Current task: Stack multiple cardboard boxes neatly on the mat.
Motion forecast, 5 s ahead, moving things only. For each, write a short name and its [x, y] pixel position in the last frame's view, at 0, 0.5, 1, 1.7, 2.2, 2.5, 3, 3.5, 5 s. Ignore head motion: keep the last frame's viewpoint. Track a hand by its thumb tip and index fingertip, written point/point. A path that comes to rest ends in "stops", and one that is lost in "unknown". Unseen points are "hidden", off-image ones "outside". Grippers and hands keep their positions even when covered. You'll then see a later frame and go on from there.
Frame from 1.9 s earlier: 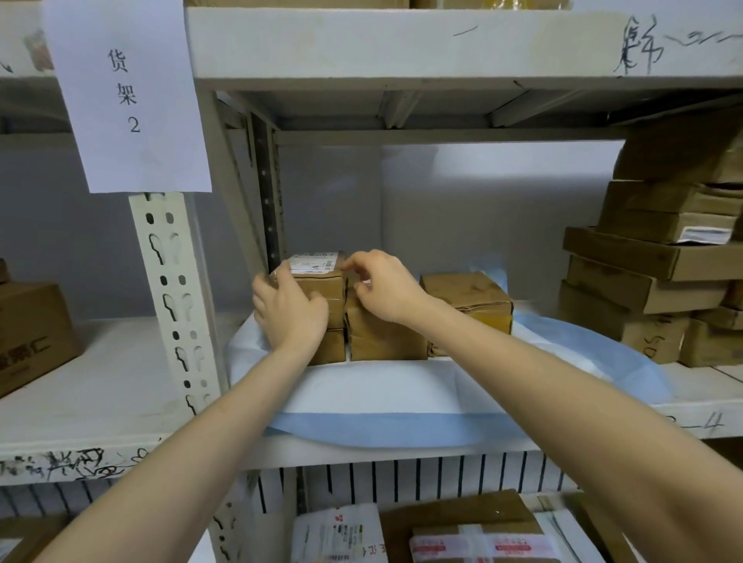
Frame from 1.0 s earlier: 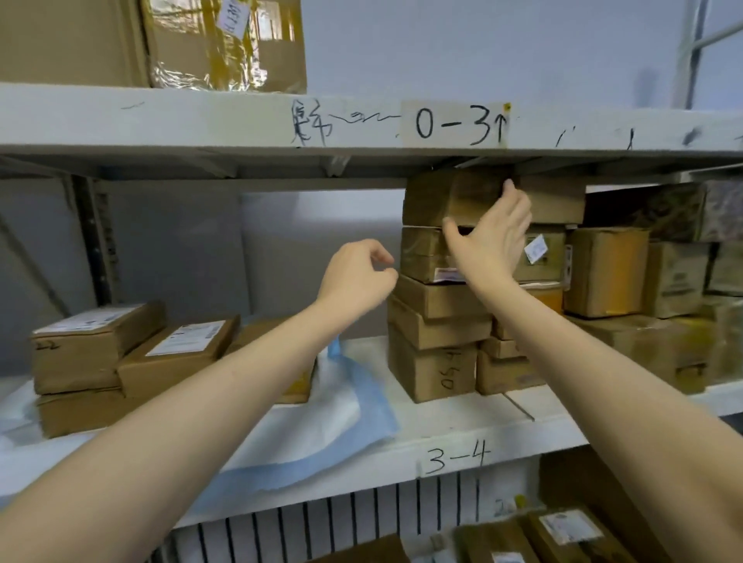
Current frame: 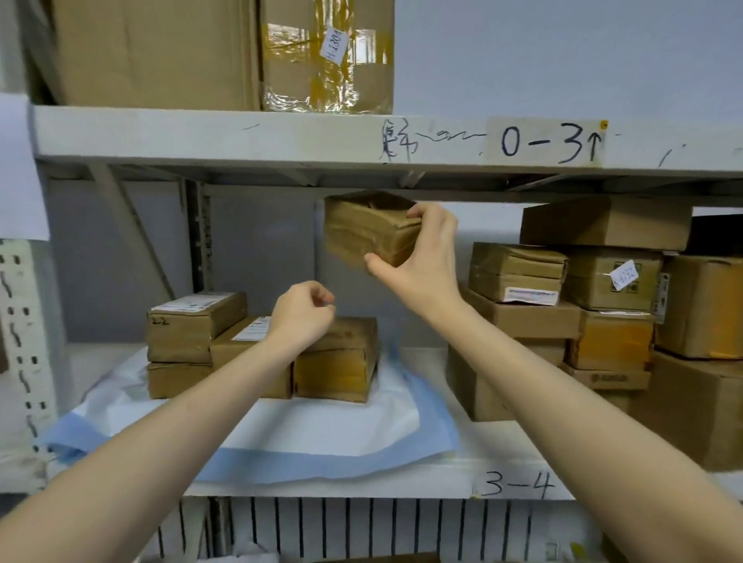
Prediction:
small cardboard box with clear tape: [371, 229] [283, 300] [266, 301] [261, 299] [270, 291] stops
taped cardboard box with narrow white label: [517, 274] [517, 274] [517, 274] [517, 274] [517, 274] [517, 274] [504, 264] [372, 269] [265, 315]
left hand: [328, 305]/[333, 298] [227, 325]/[233, 305] [236, 329]/[239, 322] [240, 333]/[241, 325] [356, 322]/[358, 305] [448, 313]/[442, 298] [490, 300]/[478, 292] [346, 242]/[345, 258] [252, 308]/[251, 277]
right hand: [367, 257]/[406, 214] [284, 311]/[321, 273] [277, 308]/[297, 281] [291, 309]/[303, 278] [425, 253]/[427, 246] [507, 242]/[550, 210] [497, 283]/[531, 245] [373, 295]/[407, 231] [311, 310]/[311, 289]

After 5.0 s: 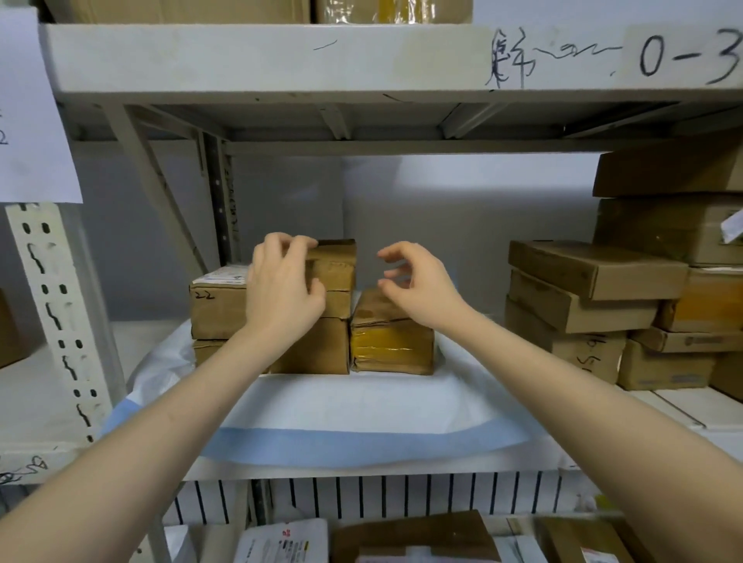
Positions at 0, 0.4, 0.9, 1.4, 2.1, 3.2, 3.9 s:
taped cardboard box with narrow white label: [323, 284] [305, 282] stops
flat cardboard box with barcode label: [597, 268] [597, 268] [600, 258] [461, 245] [389, 223] [189, 222] [236, 259]
left hand: [316, 277]/[311, 242] [405, 272]/[401, 255] [513, 299]/[517, 295] [459, 255]/[448, 255] [364, 239]/[385, 244] [172, 221]/[149, 236] [216, 243]/[170, 236]
right hand: [381, 277]/[378, 253] [536, 262]/[553, 230] [610, 283]/[604, 247] [510, 305]/[502, 257] [431, 275]/[432, 252] [294, 211]/[292, 204] [315, 278]/[335, 247]

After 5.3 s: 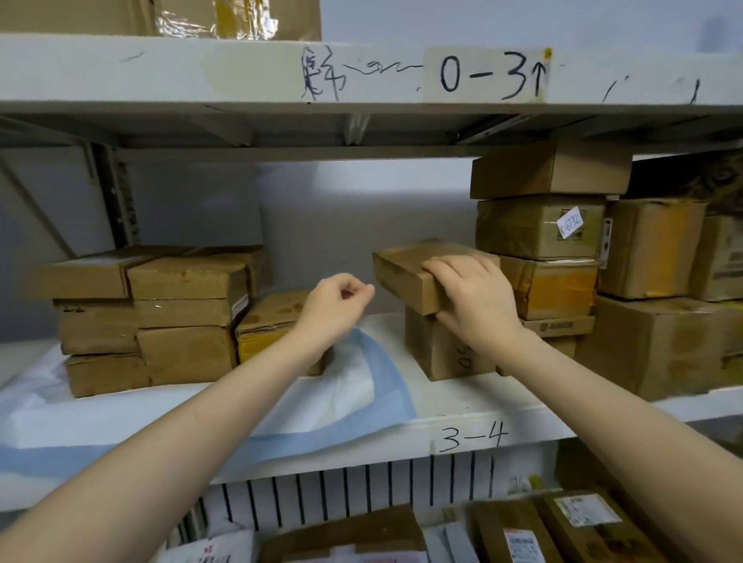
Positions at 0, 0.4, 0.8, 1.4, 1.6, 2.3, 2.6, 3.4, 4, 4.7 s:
plain flat cardboard box: [427, 274] [350, 235] [286, 232] [200, 208] [215, 215] [153, 214] [134, 232] [119, 236] [130, 235] [130, 235]
cardboard box marked 16-50: [447, 346] [447, 346] [447, 346] [447, 346] [447, 346] [447, 346] [447, 346] [447, 346] [447, 346] [434, 337]
left hand: [371, 285]/[369, 298] [309, 252]/[325, 275] [261, 227]/[252, 243] [111, 248]/[114, 238] [142, 253]/[143, 246] [83, 244]/[57, 218] [91, 250]/[73, 234] [95, 253]/[101, 260] [287, 254]/[290, 256] [357, 297]/[360, 304]
right hand: [434, 305]/[427, 267] [360, 260]/[388, 229] [325, 240]/[335, 229] [215, 186]/[229, 196] [241, 184]/[246, 195] [178, 190]/[185, 201] [144, 202]/[171, 213] [144, 225]/[159, 208] [336, 240]/[352, 231] [414, 333]/[439, 298]

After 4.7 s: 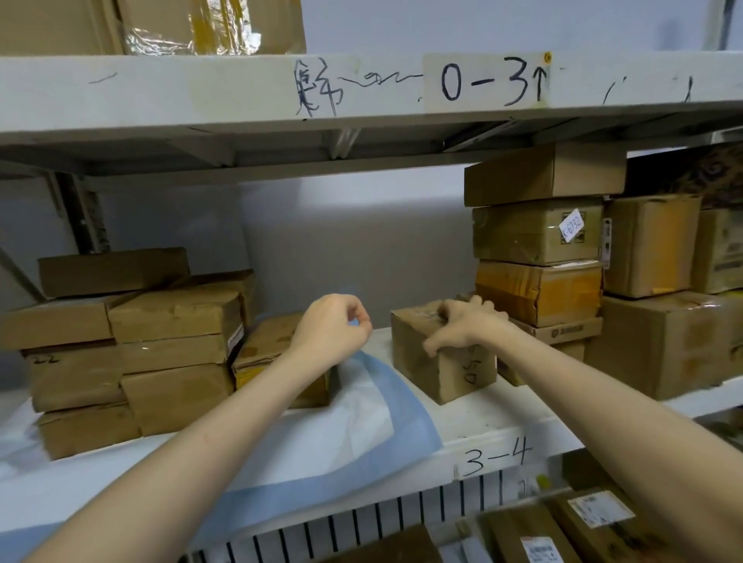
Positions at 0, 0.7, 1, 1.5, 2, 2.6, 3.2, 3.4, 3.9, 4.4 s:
plain flat cardboard box: [114, 272] [114, 272] [114, 272] [114, 272] [114, 272] [118, 272] [95, 229] [102, 252] [100, 276] [95, 279]
cardboard box marked 16-50: [442, 352] [381, 257] [344, 257] [261, 227] [212, 251] [211, 253] [214, 252] [203, 236] [182, 255] [170, 255]
left hand: [363, 320]/[367, 326] [298, 261]/[299, 259] [241, 263]/[236, 243] [125, 275]/[116, 256] [120, 322]/[108, 305] [124, 251]/[36, 245] [116, 227]/[26, 207] [113, 248]/[21, 242] [130, 264]/[57, 263] [101, 258]/[49, 244]
right hand: [423, 351]/[444, 310] [425, 244]/[404, 265] [374, 241]/[367, 256] [239, 216]/[288, 198] [123, 198]/[211, 208] [154, 252]/[225, 198] [166, 248]/[233, 202] [148, 231]/[228, 177] [147, 237]/[216, 189] [160, 240]/[201, 215]

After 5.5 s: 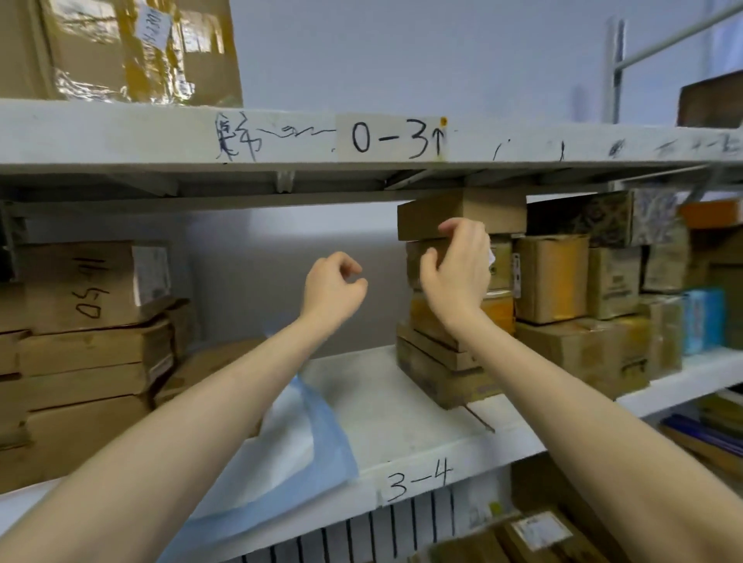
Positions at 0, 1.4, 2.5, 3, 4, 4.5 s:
smooth brown box with white top label: [462, 214] [338, 233] [289, 299] [232, 342] [207, 352] [207, 352]
olive cardboard box with diamond sticker: [456, 263] [456, 263] [456, 263] [456, 263] [441, 263] [411, 247]
left hand: [359, 280]/[360, 272] [361, 290]/[342, 277] [188, 324]/[191, 307] [179, 331]/[191, 325] [317, 323]/[321, 315] [323, 316]/[329, 311]
right hand: [430, 248]/[441, 230] [394, 263]/[379, 217] [291, 285]/[327, 304] [227, 316]/[264, 330] [426, 301]/[421, 232] [409, 278]/[405, 221]

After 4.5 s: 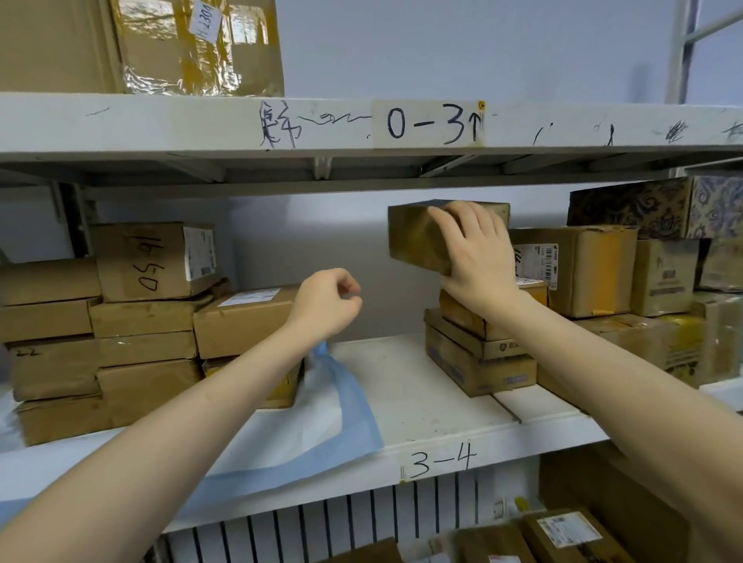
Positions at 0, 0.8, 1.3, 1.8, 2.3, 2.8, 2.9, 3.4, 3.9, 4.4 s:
olive cardboard box with diamond sticker: [445, 236] [339, 267] [329, 257] [261, 274] [255, 272] [249, 271] [246, 271] [234, 274] stops
cardboard box wrapped in orange tape: [490, 308] [490, 308] [490, 308] [490, 308] [490, 308] [490, 308] [490, 308] [490, 308] [490, 306] [377, 268]
left hand: [353, 299]/[360, 295] [284, 242]/[284, 246] [214, 278]/[212, 260] [199, 290]/[191, 266] [219, 294]/[226, 274] [227, 308]/[230, 282] [234, 307]/[240, 287] [355, 311]/[364, 303] [392, 323]/[399, 320] [352, 272]/[335, 266]
right hand: [439, 266]/[438, 208] [379, 238]/[352, 268] [352, 232]/[342, 264] [261, 262]/[280, 278] [261, 269]/[281, 265] [266, 284]/[276, 274] [279, 282]/[287, 274] [432, 309]/[445, 259] [462, 304]/[502, 271] [378, 264]/[403, 247]

